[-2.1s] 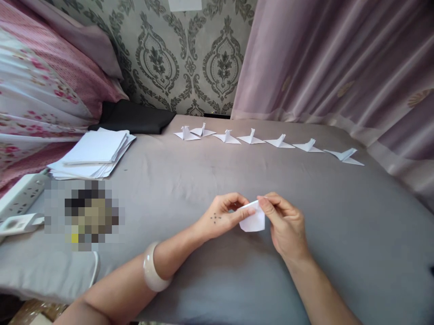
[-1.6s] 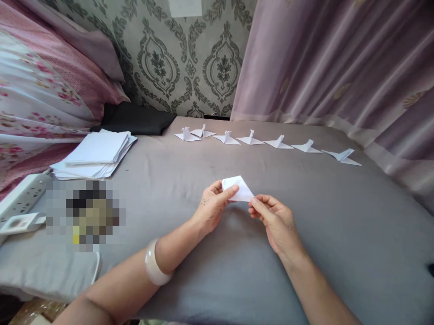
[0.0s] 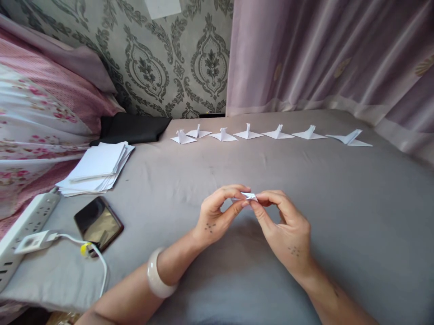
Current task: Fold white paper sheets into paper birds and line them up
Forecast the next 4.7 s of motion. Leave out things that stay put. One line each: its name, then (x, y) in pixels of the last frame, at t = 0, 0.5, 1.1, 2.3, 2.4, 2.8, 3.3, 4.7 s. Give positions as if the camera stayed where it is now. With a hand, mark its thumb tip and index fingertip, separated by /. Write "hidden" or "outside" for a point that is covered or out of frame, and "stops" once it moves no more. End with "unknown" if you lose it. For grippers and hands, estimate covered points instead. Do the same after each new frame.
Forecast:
white folded paper bird: (247, 197) (248, 197) (249, 200) (240, 209) (238, 209) (234, 197) (236, 198) (237, 193)
left hand: (246, 204)/(246, 201) (246, 204)/(249, 201) (248, 207)/(248, 207) (240, 189)/(239, 197) (241, 189)/(238, 196) (225, 186)/(228, 181) (227, 199)/(234, 195) (229, 189)/(228, 192)
right hand: (256, 205)/(256, 202) (258, 208)/(253, 204) (257, 209)/(254, 208) (243, 201)/(239, 205) (244, 198)/(240, 198) (243, 195)/(237, 190) (248, 200)/(240, 193) (247, 188)/(244, 194)

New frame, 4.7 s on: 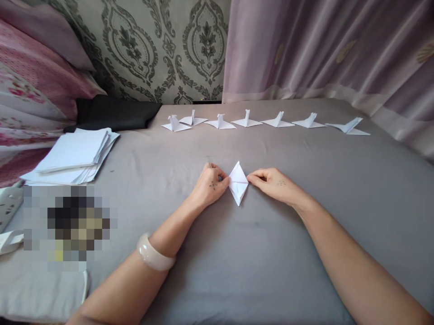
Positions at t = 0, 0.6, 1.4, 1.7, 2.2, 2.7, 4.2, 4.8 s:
white folded paper bird: (238, 183) (237, 182) (237, 182) (238, 183) (238, 185) (238, 184) (234, 165) (248, 177)
left hand: (229, 179)/(228, 182) (229, 172)/(225, 186) (227, 179)/(228, 182) (227, 179)/(228, 182) (230, 181)/(237, 184) (226, 192)/(234, 192) (231, 170)/(231, 170) (256, 190)/(247, 182)
right hand: (248, 177)/(245, 184) (245, 179)/(245, 184) (245, 179)/(246, 182) (245, 179)/(247, 183) (247, 181)/(240, 182) (255, 192)/(242, 188) (252, 182)/(252, 166) (260, 174)/(266, 156)

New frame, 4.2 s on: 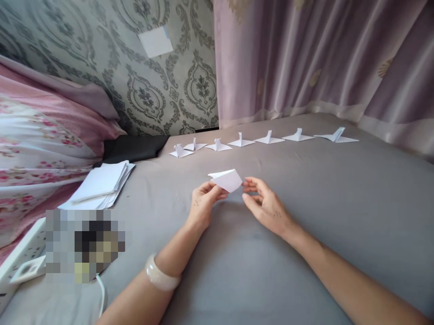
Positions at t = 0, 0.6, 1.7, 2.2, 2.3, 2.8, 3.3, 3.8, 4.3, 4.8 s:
white folded paper bird: (228, 181) (240, 190) (243, 199) stops
left hand: (225, 186)/(226, 186) (245, 201)/(240, 195) (235, 203)/(239, 200) (234, 196)/(235, 199) (233, 194)/(235, 199) (234, 194)/(233, 199) (236, 195)/(232, 198) (238, 192)/(234, 198) (236, 195)/(234, 196) (235, 196)/(234, 197)
right hand: (244, 195)/(244, 180) (247, 187)/(254, 171) (259, 201)/(250, 201) (255, 198)/(252, 203) (255, 197)/(253, 203) (252, 198)/(255, 203) stops

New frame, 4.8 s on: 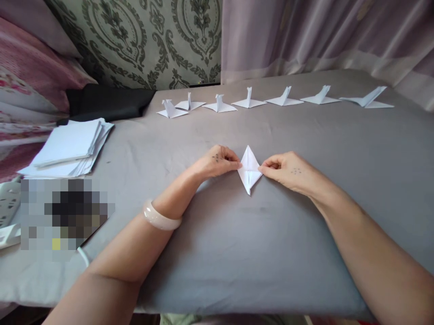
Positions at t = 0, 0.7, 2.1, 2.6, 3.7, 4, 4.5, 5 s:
white folded paper bird: (250, 169) (250, 171) (252, 169) (256, 143) (274, 154) (271, 162) (260, 157) (264, 160)
left hand: (241, 166)/(239, 168) (239, 165)/(243, 163) (253, 163)/(245, 163) (251, 145)/(246, 145) (265, 158)/(262, 148) (270, 163)/(270, 147) (262, 153)/(252, 153) (268, 158)/(265, 156)
right hand: (259, 169)/(261, 174) (260, 169)/(263, 172) (277, 157)/(267, 153) (275, 153)/(276, 138) (288, 148)/(273, 144) (278, 159)/(267, 156) (266, 162)/(263, 144) (269, 159)/(263, 156)

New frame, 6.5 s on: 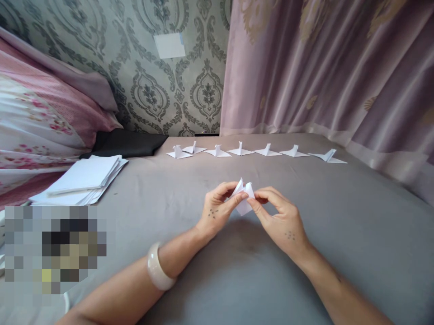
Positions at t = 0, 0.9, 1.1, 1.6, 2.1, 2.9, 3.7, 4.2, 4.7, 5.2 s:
white folded paper bird: (243, 197) (246, 210) (248, 214) (248, 209) (247, 210) (248, 209) (249, 215) (249, 216) (253, 223) (245, 204)
left hand: (247, 195)/(246, 189) (252, 202)/(255, 198) (253, 204)/(256, 202) (255, 200)/(253, 200) (255, 202)/(253, 201) (256, 202)/(255, 201) (259, 205)/(257, 205) (258, 206)/(256, 207) (261, 208)/(259, 212) (245, 191)/(247, 193)
right hand: (253, 200)/(252, 203) (253, 200)/(249, 204) (251, 200)/(257, 198) (255, 197)/(256, 201) (255, 198)/(256, 196) (262, 195)/(262, 198) (261, 197)/(264, 202) (260, 196)/(260, 197) (256, 200)/(254, 199) (248, 202)/(248, 195)

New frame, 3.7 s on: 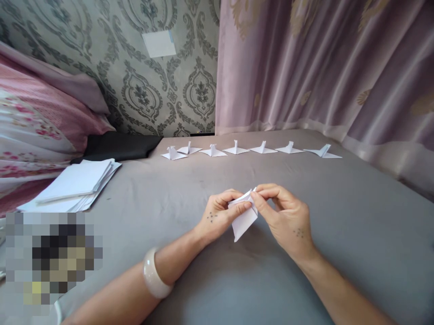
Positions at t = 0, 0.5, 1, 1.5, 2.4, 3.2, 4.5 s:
white folded paper bird: (243, 215) (244, 217) (247, 224) (239, 204) (242, 199) (240, 200) (241, 203)
left hand: (253, 205)/(251, 205) (252, 205)/(250, 206) (254, 208)/(253, 212) (239, 192)/(241, 193) (242, 192)/(241, 197) (240, 192)/(236, 203) (235, 206)/(237, 206)
right hand: (254, 196)/(258, 201) (253, 195)/(254, 196) (250, 200)/(248, 198) (242, 202)/(242, 194) (246, 195)/(242, 196) (245, 195)/(242, 197) (254, 207)/(245, 203)

